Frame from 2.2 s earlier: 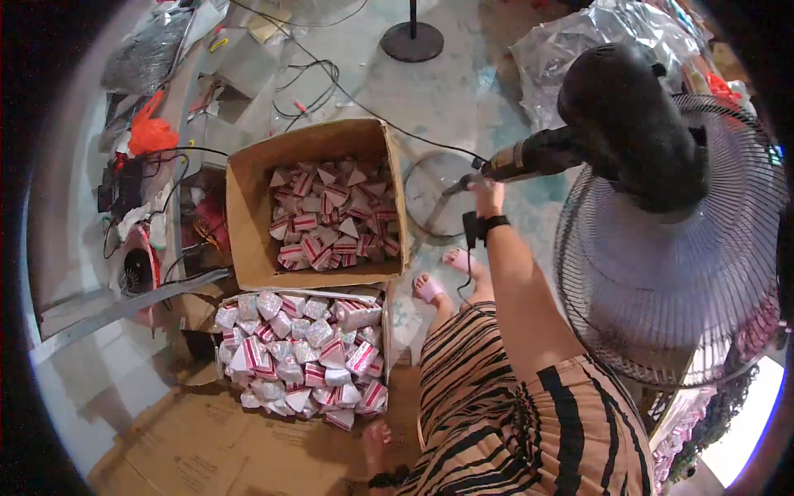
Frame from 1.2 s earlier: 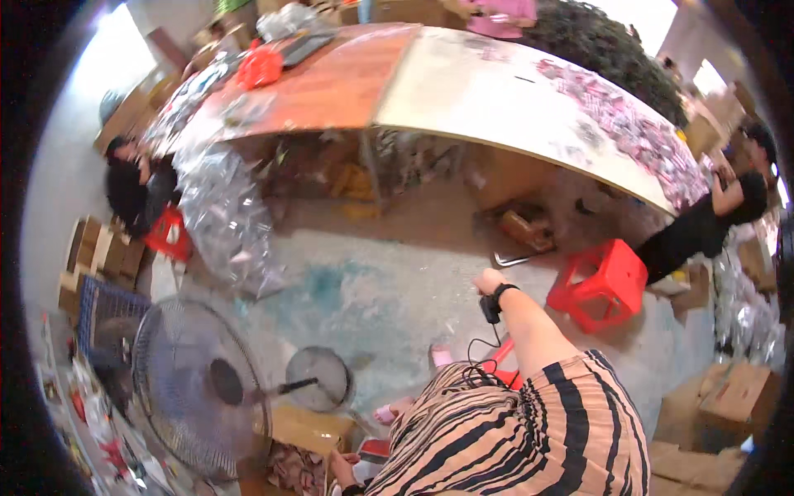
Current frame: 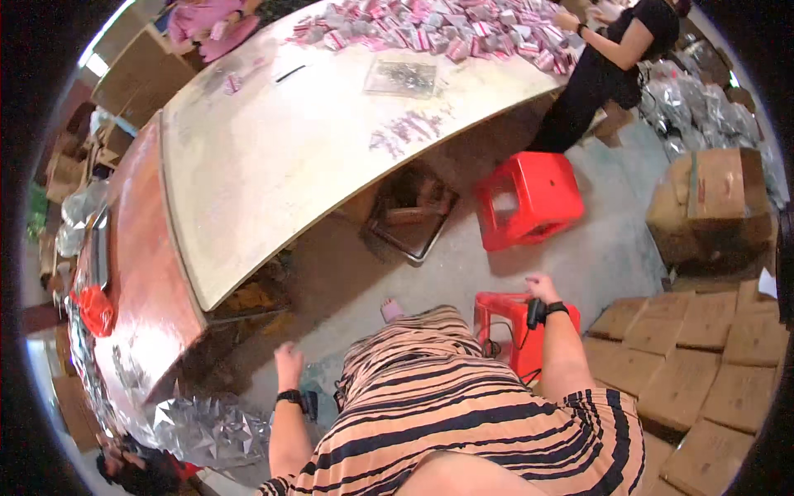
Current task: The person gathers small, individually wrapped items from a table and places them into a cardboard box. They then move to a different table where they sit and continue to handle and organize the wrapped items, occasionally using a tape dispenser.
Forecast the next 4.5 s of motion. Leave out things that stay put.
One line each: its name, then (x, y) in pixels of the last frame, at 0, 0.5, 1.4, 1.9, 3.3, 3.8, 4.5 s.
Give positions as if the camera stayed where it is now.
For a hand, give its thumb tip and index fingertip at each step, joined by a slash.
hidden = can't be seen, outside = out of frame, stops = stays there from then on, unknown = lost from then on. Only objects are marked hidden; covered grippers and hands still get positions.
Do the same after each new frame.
red plastic stool: (515, 332) (527, 320) (532, 295) (545, 259) stops
left hand: (298, 351)/(290, 343) (320, 233)/(287, 208) (323, 239)/(281, 209) (323, 242)/(280, 211) (285, 196)/(277, 192) (329, 162)/(321, 157) (363, 84)/(349, 99)
right hand: (525, 283)/(524, 278) (537, 320)/(538, 321) (550, 296)/(549, 296) (541, 182)/(542, 184) (367, 123)/(363, 118) (496, 107)/(495, 111) (541, 83)/(552, 77)

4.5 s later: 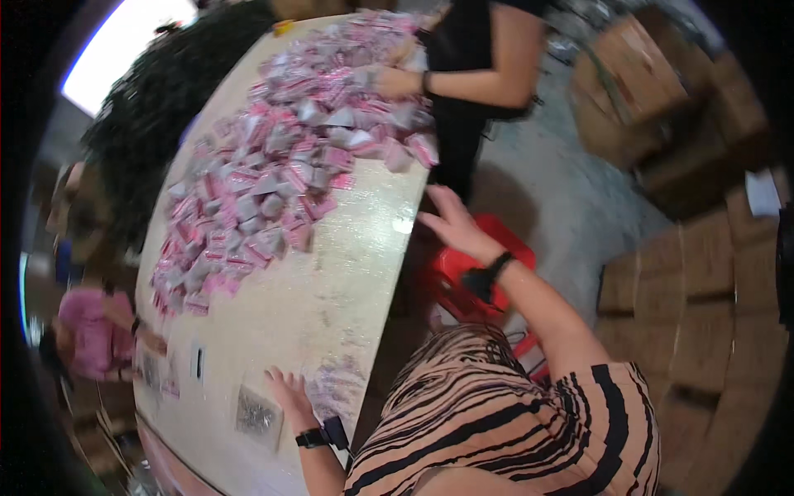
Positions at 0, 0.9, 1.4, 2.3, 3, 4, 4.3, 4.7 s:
left hand: (267, 373)/(268, 371) (412, 283)/(416, 280) (488, 289)/(483, 290) (546, 150)/(538, 154) (451, 71)/(449, 77) (422, 84)/(422, 89) (422, 87)/(423, 92) (416, 74)/(416, 77)
right hand: (422, 220)/(428, 186) (600, 360)/(598, 366) (640, 288)/(639, 288) (644, 211)/(643, 215) (605, 92)/(603, 94) (568, 56)/(568, 58) (557, 48)/(556, 50) (559, 55)/(558, 57)

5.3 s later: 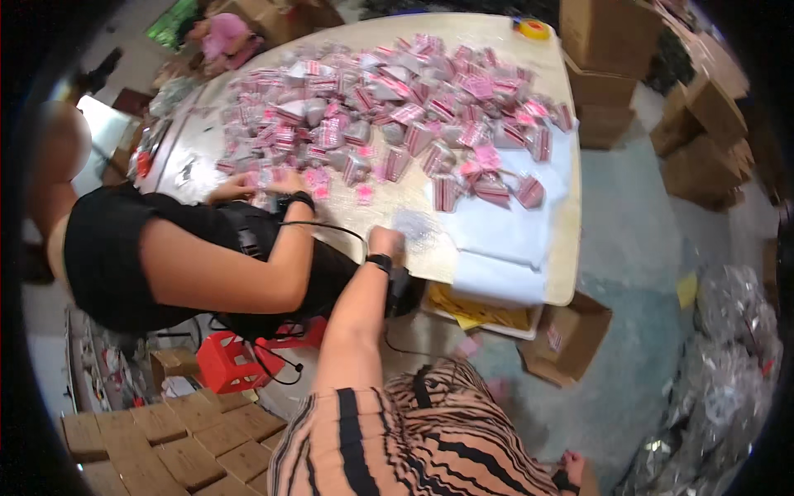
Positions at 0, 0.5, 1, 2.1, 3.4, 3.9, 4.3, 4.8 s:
bundle of silver strings: (412, 228) (388, 222) (373, 197) (334, 135) (729, 343) (729, 321) (721, 273) (719, 147)
left hand: (389, 239)/(381, 245) (372, 200)/(374, 207) (361, 186)/(359, 186) (308, 106)/(313, 110) (733, 287)/(727, 291) (707, 297)/(706, 295) (695, 255)/(694, 253) (696, 131)/(696, 132)
right hand: (571, 449)/(570, 448) (566, 449)/(566, 446) (557, 457)/(557, 455) (580, 443)/(579, 442) (674, 339)/(669, 363) (729, 339)/(727, 351) (734, 288)/(734, 301) (745, 198)/(746, 207)

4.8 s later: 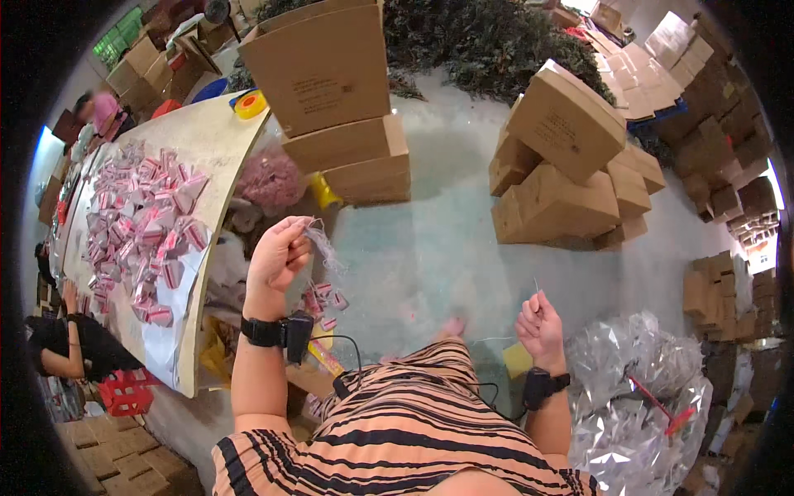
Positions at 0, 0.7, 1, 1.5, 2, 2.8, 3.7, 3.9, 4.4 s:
bundle of silver strings: (323, 246) (440, 92) (455, 37) (433, 1) (359, 15) (248, 58) (212, 86) (192, 86) (155, 103)
left hand: (302, 219)/(309, 220) (433, 70)/(439, 72) (449, 34)/(453, 36) (427, 2)/(432, 2) (354, 12)/(356, 12) (242, 57)/(243, 57) (203, 84)/(202, 86) (183, 84)/(184, 86) (147, 99)/(147, 102)
right hand: (544, 291)/(538, 310) (505, 69)/(508, 77) (498, 26)/(501, 31) outside/(486, 3) outside outside (191, 52)/(195, 50) (184, 56)/(188, 53) (176, 56)/(179, 53)

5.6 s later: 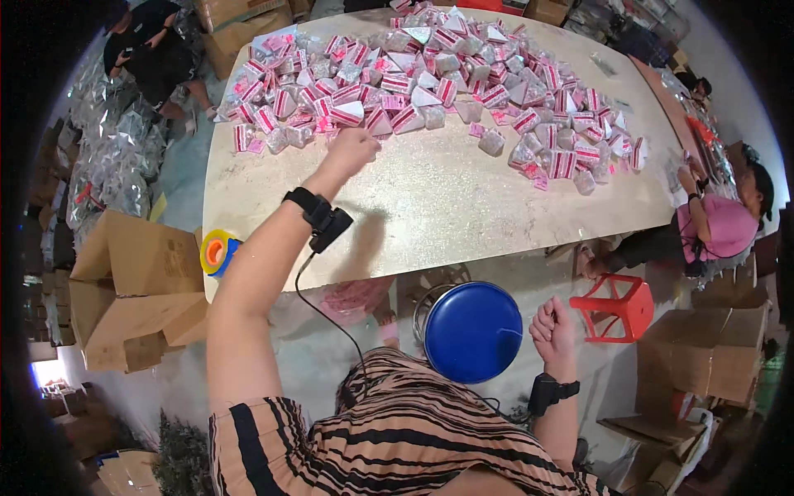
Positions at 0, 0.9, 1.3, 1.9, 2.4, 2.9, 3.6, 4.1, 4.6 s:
bundle of silver strings: (372, 151) (415, 191) stops
blue round swivel stool: (473, 331) (473, 331) (473, 331) (473, 336) (484, 332) (517, 342) (513, 330) stops
wrapped cake slice ornament: (491, 143) (491, 143) (491, 143) (491, 143) (491, 143) (491, 143) (499, 139) (423, 194) (392, 194)
pink paper tag: (476, 130) (476, 130) (476, 130) (476, 130) (476, 130) (476, 130) (476, 130) (465, 130) (430, 136)
left hand: (378, 143)/(375, 147) (465, 274)/(467, 268) (405, 229)/(407, 235) (394, 223)/(395, 232) (395, 222)/(393, 232) (387, 225)/(388, 234) (464, 186)/(469, 147) (419, 174)/(406, 166) (383, 166)/(383, 166)
right hand: (558, 296)/(551, 312) (478, 234)/(470, 247) (466, 230)/(458, 229) (493, 370)/(479, 374) (499, 375)/(482, 370) (523, 347)/(528, 355) (514, 161)/(515, 159) (465, 138)/(472, 131) (466, 130)/(466, 130)

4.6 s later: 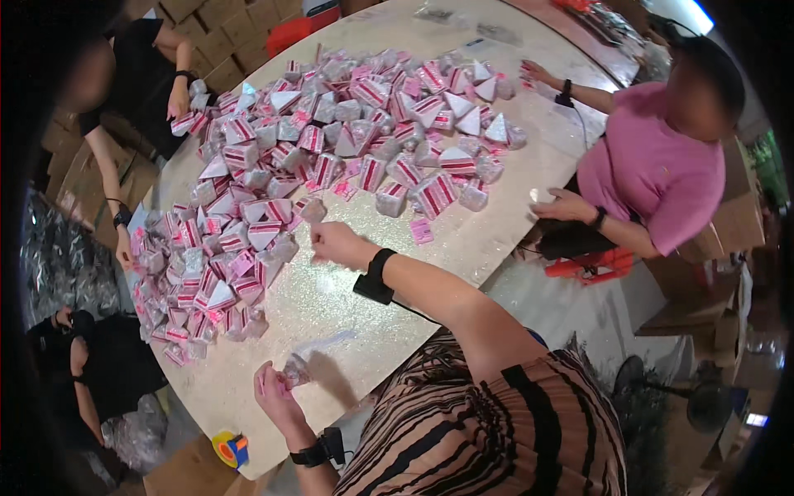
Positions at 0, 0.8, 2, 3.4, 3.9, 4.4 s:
bundle of silver strings: (325, 340) (322, 345) (407, 284) (320, 408) hidden hidden
wrapped cake slice ornament: (295, 370) (281, 412) (270, 410) (292, 442) (276, 406) (283, 430)
pink paper tag: (288, 283) (233, 399) (221, 409) hidden (254, 412) hidden
wrapped cake slice ornament: hidden hidden hidden (209, 398) (226, 335) (234, 429)
left hand: (268, 368)/(269, 361) (244, 409)/(253, 408) (233, 416)/(236, 407) (285, 432)/(283, 419) (264, 410)/(259, 401) (233, 411)/(247, 397)
right hand: (314, 246)/(317, 241) (362, 339)/(346, 315) (444, 255)/(445, 249) (269, 449)/(258, 445) (248, 336)/(245, 315) (256, 420)/(234, 407)

